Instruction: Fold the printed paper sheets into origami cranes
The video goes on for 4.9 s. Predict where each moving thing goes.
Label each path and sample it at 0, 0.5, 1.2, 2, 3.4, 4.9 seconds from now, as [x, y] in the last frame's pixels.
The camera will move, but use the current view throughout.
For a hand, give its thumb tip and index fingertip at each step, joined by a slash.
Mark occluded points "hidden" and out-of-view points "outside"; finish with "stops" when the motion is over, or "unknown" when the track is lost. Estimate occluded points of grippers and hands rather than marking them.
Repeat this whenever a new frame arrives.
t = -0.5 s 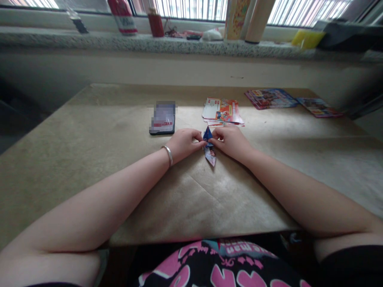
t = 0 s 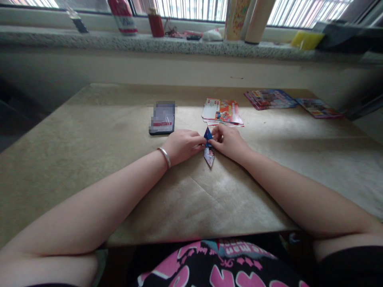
right hand: [211, 141]/[212, 137] [211, 140]/[214, 142] [212, 140]/[211, 140] [208, 143]/[209, 138] [207, 147]/[204, 142] [210, 145]/[208, 146]

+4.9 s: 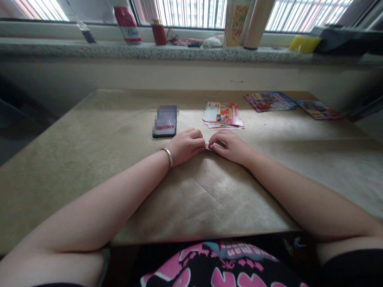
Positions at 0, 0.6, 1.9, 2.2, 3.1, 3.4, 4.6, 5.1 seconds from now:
folded printed origami paper: [208, 147] [212, 155] [208, 151] [210, 148] [208, 145] [208, 145] [208, 140] [208, 140]

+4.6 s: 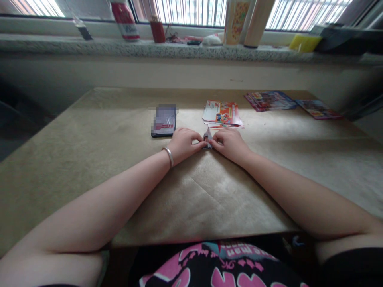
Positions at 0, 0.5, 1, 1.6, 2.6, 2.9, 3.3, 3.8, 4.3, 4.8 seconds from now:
left hand: [206, 143]/[202, 145] [205, 145]/[203, 146] [205, 146]/[203, 146] [204, 144]/[207, 144] [205, 143]/[207, 143] [206, 144]/[207, 143] [206, 144]/[205, 143] [207, 144]/[208, 137] [206, 143]/[206, 139] [204, 148]/[204, 149]

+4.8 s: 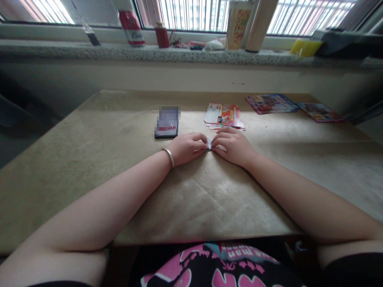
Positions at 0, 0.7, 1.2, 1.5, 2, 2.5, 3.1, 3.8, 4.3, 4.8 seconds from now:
left hand: [205, 149]/[206, 151] [205, 149]/[207, 150] [203, 147]/[203, 147] [205, 149]/[205, 149] [203, 144]/[206, 139] [204, 145]/[205, 145] [206, 147]/[206, 146] [206, 147]/[204, 149] [206, 148]/[205, 148] [208, 149]/[207, 147]

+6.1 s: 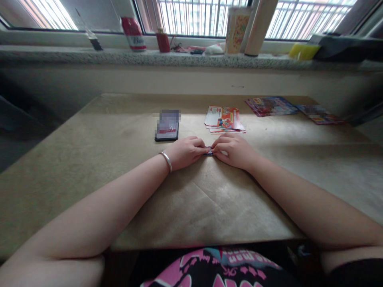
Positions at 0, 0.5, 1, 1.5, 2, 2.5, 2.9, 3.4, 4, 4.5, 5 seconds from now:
folded printed origami paper: [209, 151] [207, 151] [206, 150] [207, 149] [207, 151] [206, 146] [208, 146] [209, 148] [208, 148] [211, 142] [207, 148]
left hand: [205, 154]/[211, 154] [199, 153]/[206, 155] [202, 149]/[206, 147] [197, 148]/[203, 145] [205, 158]/[206, 151] [206, 146]/[206, 147] [210, 147]/[208, 149] [209, 144]/[207, 146] [205, 141]/[202, 149] [210, 148]/[204, 149] [207, 144]/[202, 148]
right hand: [214, 154]/[213, 155] [213, 155]/[214, 155] [212, 149]/[213, 149] [211, 156]/[212, 151] [215, 149]/[214, 149] [214, 150]/[209, 148] [210, 149]/[211, 151] [211, 148]/[212, 153] [209, 152]/[211, 155] [209, 147]/[209, 147] [208, 153]/[207, 152]

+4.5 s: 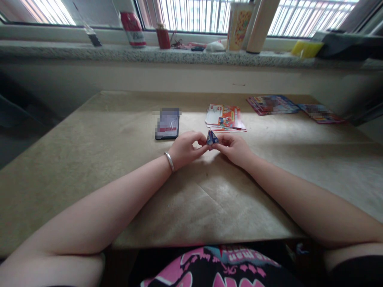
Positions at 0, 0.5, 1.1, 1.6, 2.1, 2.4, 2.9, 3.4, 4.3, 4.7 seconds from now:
folded printed origami paper: [212, 140] [208, 146] [211, 147] [210, 142] [210, 145] [210, 150] [210, 150] [212, 152] [209, 154] [208, 155]
left hand: [212, 147]/[205, 148] [209, 142]/[203, 147] [209, 148]/[215, 138] [211, 144]/[208, 140] [210, 143]/[209, 142] [211, 146]/[207, 148] [211, 146]/[206, 148] [215, 148]/[205, 150] [215, 151]/[209, 151] [214, 151]/[211, 149]
right hand: [211, 146]/[210, 145] [209, 151]/[208, 151] [211, 143]/[207, 150] [213, 144]/[209, 140] [213, 145]/[212, 141] [213, 148]/[210, 143] [214, 146]/[211, 143] [210, 149]/[214, 139] [217, 150]/[216, 149] [215, 148]/[216, 149]

